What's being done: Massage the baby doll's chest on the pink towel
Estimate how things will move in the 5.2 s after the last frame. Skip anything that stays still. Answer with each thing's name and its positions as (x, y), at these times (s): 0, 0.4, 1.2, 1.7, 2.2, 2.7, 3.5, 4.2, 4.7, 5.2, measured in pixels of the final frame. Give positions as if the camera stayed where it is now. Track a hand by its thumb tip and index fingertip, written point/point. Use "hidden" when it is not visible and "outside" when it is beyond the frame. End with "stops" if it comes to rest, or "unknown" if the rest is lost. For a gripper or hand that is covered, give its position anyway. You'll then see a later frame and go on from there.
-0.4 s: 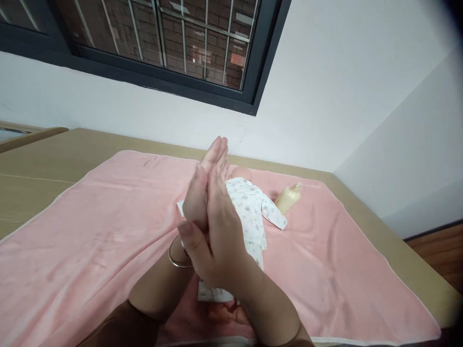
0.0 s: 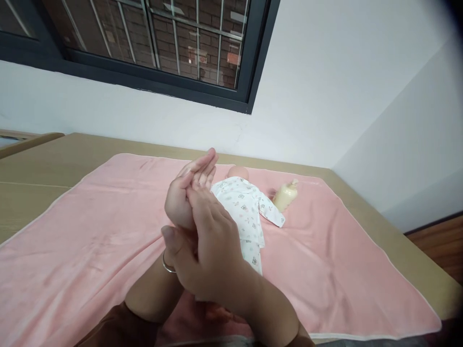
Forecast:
baby doll in white patterned pajamas: (245, 227) (245, 227) (245, 227) (245, 227) (245, 227) (245, 227) (232, 229) stops
left hand: (190, 171)/(207, 156) (192, 161)/(210, 151) unknown
right hand: (165, 232)/(178, 186) (172, 233)/(181, 197) (216, 198)/(224, 156) (206, 193)/(210, 157) (163, 232)/(166, 190) (218, 208)/(216, 187) (230, 200)/(231, 188) (235, 194)/(236, 185) (235, 193)/(236, 185) (241, 190)/(244, 185)

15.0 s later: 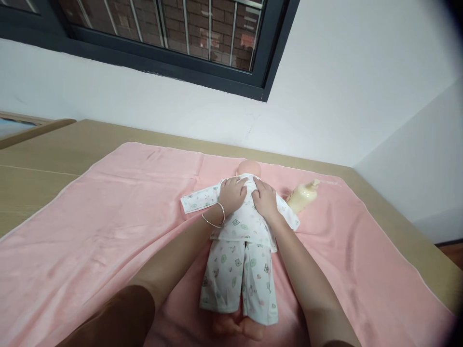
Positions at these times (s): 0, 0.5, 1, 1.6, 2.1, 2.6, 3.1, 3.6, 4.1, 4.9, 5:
right hand: (256, 190)/(252, 179) (256, 191)/(250, 180) (256, 192)/(249, 183) (256, 191)/(250, 181) (257, 192)/(251, 184) (256, 192)/(249, 182) (256, 192)/(251, 187) (257, 191)/(253, 185) (256, 190)/(255, 180) (249, 189)/(252, 177) (246, 191)/(248, 180)

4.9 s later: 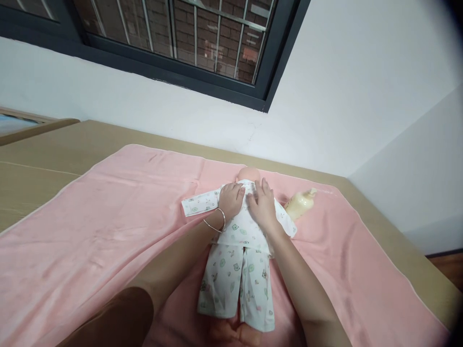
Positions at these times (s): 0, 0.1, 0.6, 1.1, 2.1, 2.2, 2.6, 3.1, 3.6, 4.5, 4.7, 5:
left hand: (242, 188)/(244, 186) (242, 188)/(244, 187) (242, 188)/(244, 187) (243, 188)/(244, 188) (243, 189)/(244, 186) (243, 189)/(244, 186) (245, 190)/(245, 185) (286, 191)/(298, 201) (283, 184)/(302, 190) (268, 194)/(280, 197) (265, 194)/(278, 197) (271, 186)/(301, 195)
right hand: (249, 195)/(252, 183) (247, 197)/(248, 186) (251, 195)/(251, 184) (245, 198)/(246, 187) (243, 203)/(247, 190) (242, 209)/(245, 193) (263, 229)/(254, 204) (315, 203)/(316, 184) (304, 194)/(298, 191) (312, 186)/(304, 183) (300, 186)/(293, 178) (262, 206)/(264, 177)

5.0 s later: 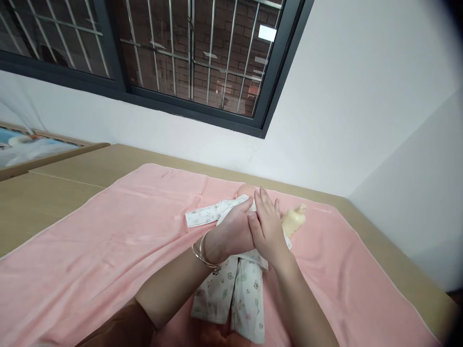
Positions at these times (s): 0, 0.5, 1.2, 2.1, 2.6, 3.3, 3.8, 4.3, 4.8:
left hand: (258, 197)/(282, 205) (248, 192)/(269, 199) unknown
right hand: (250, 213)/(253, 190) (226, 246)/(244, 203) (232, 241)/(247, 202) (224, 259)/(239, 212) (216, 246)/(227, 207) (229, 220)/(229, 211) (241, 212)/(248, 202) (241, 213)/(240, 202) (240, 216)/(240, 202)

